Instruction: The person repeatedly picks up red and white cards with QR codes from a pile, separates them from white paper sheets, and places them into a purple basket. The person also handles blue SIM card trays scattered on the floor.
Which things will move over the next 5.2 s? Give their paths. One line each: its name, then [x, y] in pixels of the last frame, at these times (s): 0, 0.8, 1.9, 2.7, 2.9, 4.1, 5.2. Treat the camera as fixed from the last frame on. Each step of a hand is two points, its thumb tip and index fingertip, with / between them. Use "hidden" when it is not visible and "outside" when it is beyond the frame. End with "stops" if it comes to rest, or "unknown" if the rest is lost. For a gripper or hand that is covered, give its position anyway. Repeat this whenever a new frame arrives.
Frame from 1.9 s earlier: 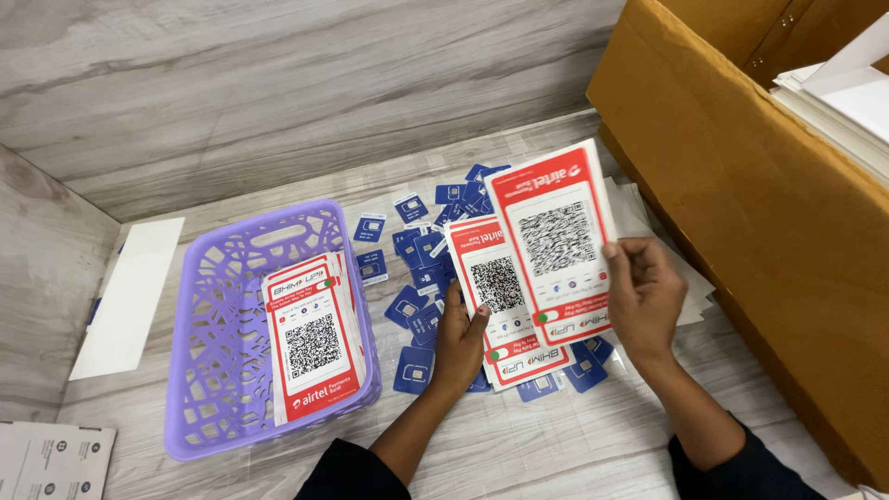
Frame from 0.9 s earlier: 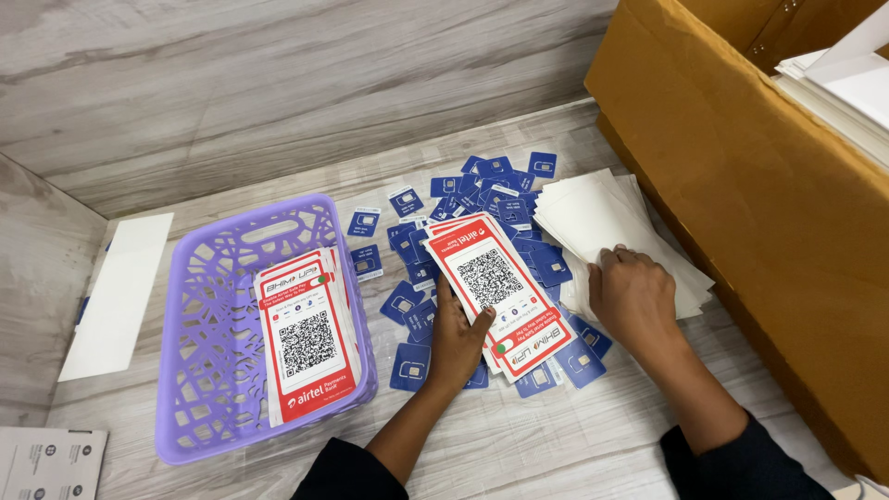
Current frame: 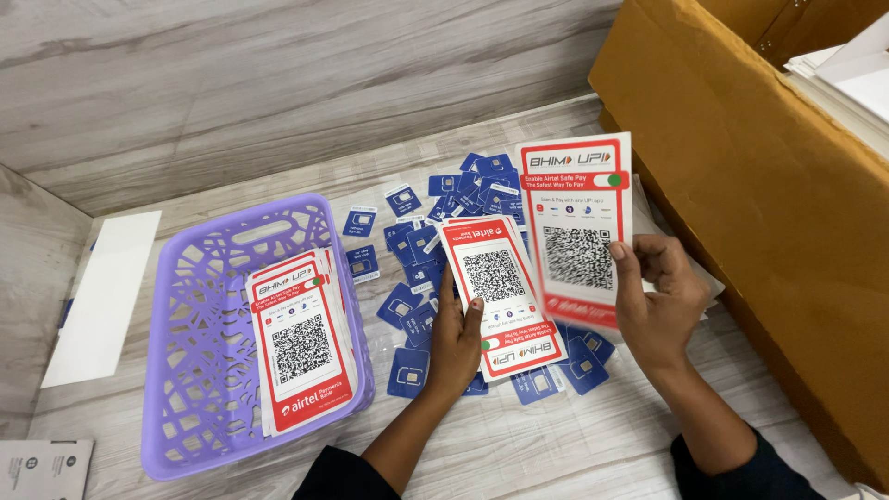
red and white QR card: [578, 233] [504, 292] [499, 291] hidden hidden hidden hidden
red and white QR card: hidden [612, 240] [553, 244] [506, 289] [504, 288] hidden hidden
red and white QR card: hidden hidden hidden [613, 240] [613, 240] [516, 280] [504, 290]
left hand: [482, 298]/[453, 260] [491, 309]/[452, 266] [486, 302]/[455, 259] [492, 308]/[454, 262] [490, 309]/[454, 264] [496, 309]/[456, 264] [496, 313]/[453, 264]
right hand: [620, 244]/[626, 250] [591, 269]/[617, 243] [602, 242]/[593, 247] [572, 269]/[577, 242] [595, 265]/[619, 245] [554, 270]/[552, 267] [612, 254]/[623, 258]

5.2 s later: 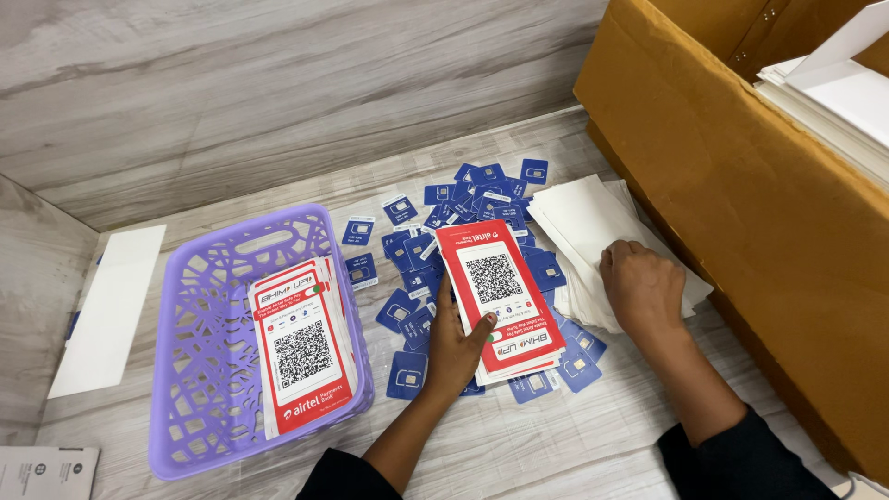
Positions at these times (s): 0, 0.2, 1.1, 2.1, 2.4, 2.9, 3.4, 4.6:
stack of red and white QR cards: [497, 304] [497, 304] [499, 304] [498, 303] [498, 296] [497, 254] [343, 289] hidden
red and white QR card: [601, 246] [605, 246] [608, 244] [510, 285] [502, 291] [498, 254] [345, 287] [290, 347]
left hand: [493, 317]/[450, 270] [493, 316]/[451, 267] [491, 317]/[450, 269] [484, 306]/[450, 271] [487, 306]/[450, 267] [484, 307]/[474, 289] [317, 334]/[263, 280] [498, 314]/[497, 289]
right hand: [604, 258]/[615, 262] [593, 269]/[609, 258] [623, 253]/[630, 264] [546, 279]/[544, 278] [529, 299]/[552, 258] [533, 291]/[536, 257] [391, 326]/[382, 284] [569, 266]/[593, 235]

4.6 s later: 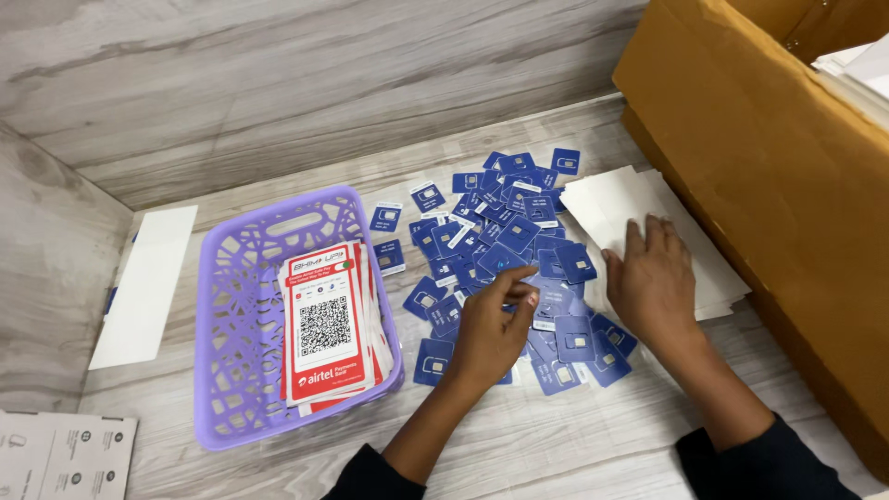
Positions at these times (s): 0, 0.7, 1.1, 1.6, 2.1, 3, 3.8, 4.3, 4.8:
red and white QR card: [636, 239] [624, 204] [528, 276] [530, 285] [530, 285] [527, 291] hidden hidden hidden
red and white QR card: hidden hidden hidden [643, 232] [647, 230] [570, 256] [531, 292] stops
red and white QR card: hidden hidden hidden hidden hidden hidden [650, 229] [648, 228] [583, 252]
left hand: [535, 297]/[534, 272] [514, 288]/[515, 267] [514, 293]/[502, 268] [515, 294]/[494, 260] [513, 295]/[494, 263] [506, 284]/[501, 262] [522, 299]/[498, 261] [521, 298]/[498, 264] [506, 285]/[503, 264]
right hand: [608, 252]/[633, 221] [645, 234]/[653, 241] [579, 267]/[582, 266] [616, 254]/[634, 237] [641, 250]/[650, 260] [611, 247]/[604, 254] [633, 255]/[650, 266] [644, 238]/[664, 249] [631, 237]/[617, 247]

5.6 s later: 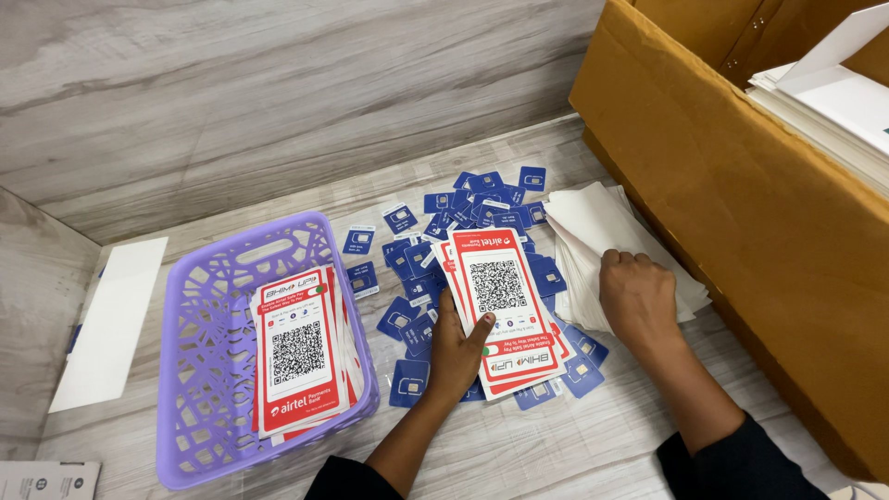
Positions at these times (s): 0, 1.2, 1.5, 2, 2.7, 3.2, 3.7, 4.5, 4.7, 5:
red and white QR card: [608, 246] [511, 300] [508, 303] [506, 304] [505, 304] [499, 310] hidden hidden hidden hidden
red and white QR card: hidden hidden [609, 247] [609, 246] [596, 239] [525, 268] [502, 293] stops
left hand: [491, 314]/[467, 282] [497, 317]/[466, 277] [494, 315]/[467, 278] [493, 314]/[467, 280] [493, 316]/[471, 286] [473, 301]/[472, 284] [492, 316]/[469, 279] stops
right hand: [619, 272]/[618, 275] [541, 291]/[562, 287] [593, 271]/[616, 262] [599, 272]/[617, 270] [601, 260]/[624, 266] [565, 273]/[564, 285] [592, 270]/[617, 261] [601, 265]/[610, 274] [605, 260]/[616, 266] [611, 246]/[623, 252]

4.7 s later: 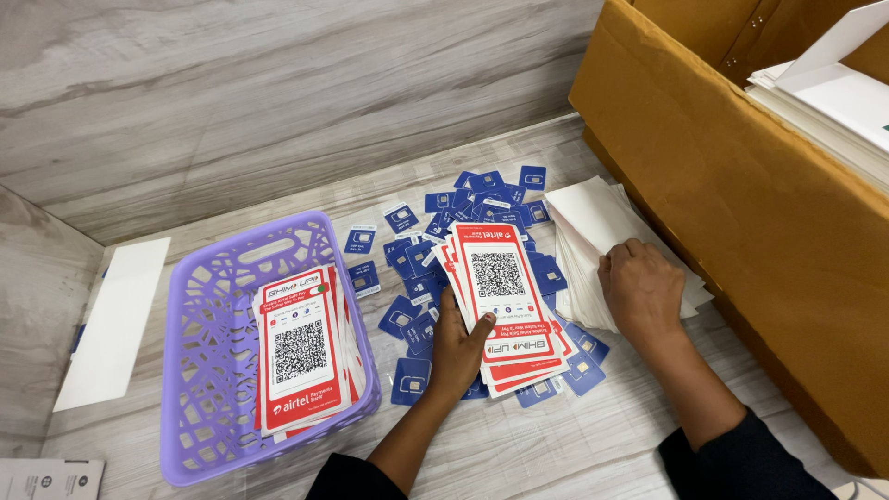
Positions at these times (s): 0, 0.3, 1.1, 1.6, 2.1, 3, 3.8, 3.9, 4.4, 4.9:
red and white QR card: [608, 244] [607, 235] [497, 292] [509, 277] [491, 243] [295, 350] [308, 348] stops
left hand: [492, 314]/[470, 279] [492, 316]/[471, 280] [496, 311]/[470, 276] [495, 303]/[468, 278] [474, 312]/[432, 253] [252, 382]/[222, 342] [407, 356]/[398, 315] [466, 333]/[468, 298] [480, 296]/[481, 278] [479, 298]/[482, 280]
right hand: [605, 260]/[616, 265] [610, 245]/[623, 251] [535, 292]/[554, 279] [536, 289]/[543, 267] [519, 296]/[535, 236] [287, 365]/[287, 334] [514, 285]/[525, 259] [557, 268]/[587, 242] [592, 271]/[608, 271] [579, 277]/[603, 281]

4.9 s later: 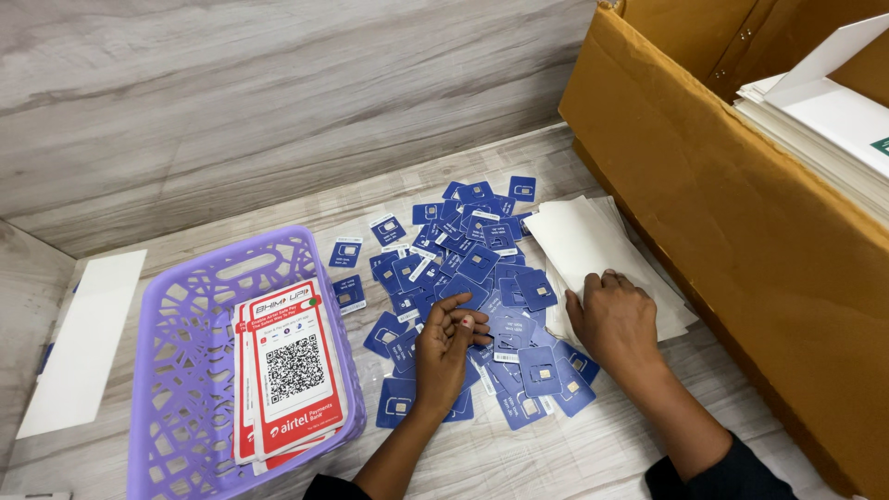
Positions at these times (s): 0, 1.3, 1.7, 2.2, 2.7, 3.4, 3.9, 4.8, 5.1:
red and white QR card: [590, 264] [495, 318] [488, 325] [487, 320] [484, 317] hidden hidden hidden hidden
red and white QR card: hidden [604, 269] [604, 269] [600, 267] [555, 255] [488, 319] [487, 320] [483, 319] [476, 318]
red and white QR card: hidden hidden hidden hidden hidden [605, 267] [605, 263] [543, 268] [540, 288]
left hand: [470, 316]/[473, 297] [482, 324]/[468, 306] [481, 321]/[470, 307] [475, 318]/[466, 305] [463, 316]/[457, 301] [478, 321]/[455, 292] [479, 321]/[456, 294] [463, 315]/[454, 300] [454, 314]/[449, 296]
right hand: [571, 294]/[596, 298] [582, 289]/[605, 285] [559, 308]/[602, 302] [577, 291]/[593, 303] [584, 272]/[585, 286] [575, 295]/[601, 281] [608, 301]/[604, 304] [581, 272]/[601, 262] [577, 275]/[583, 264]

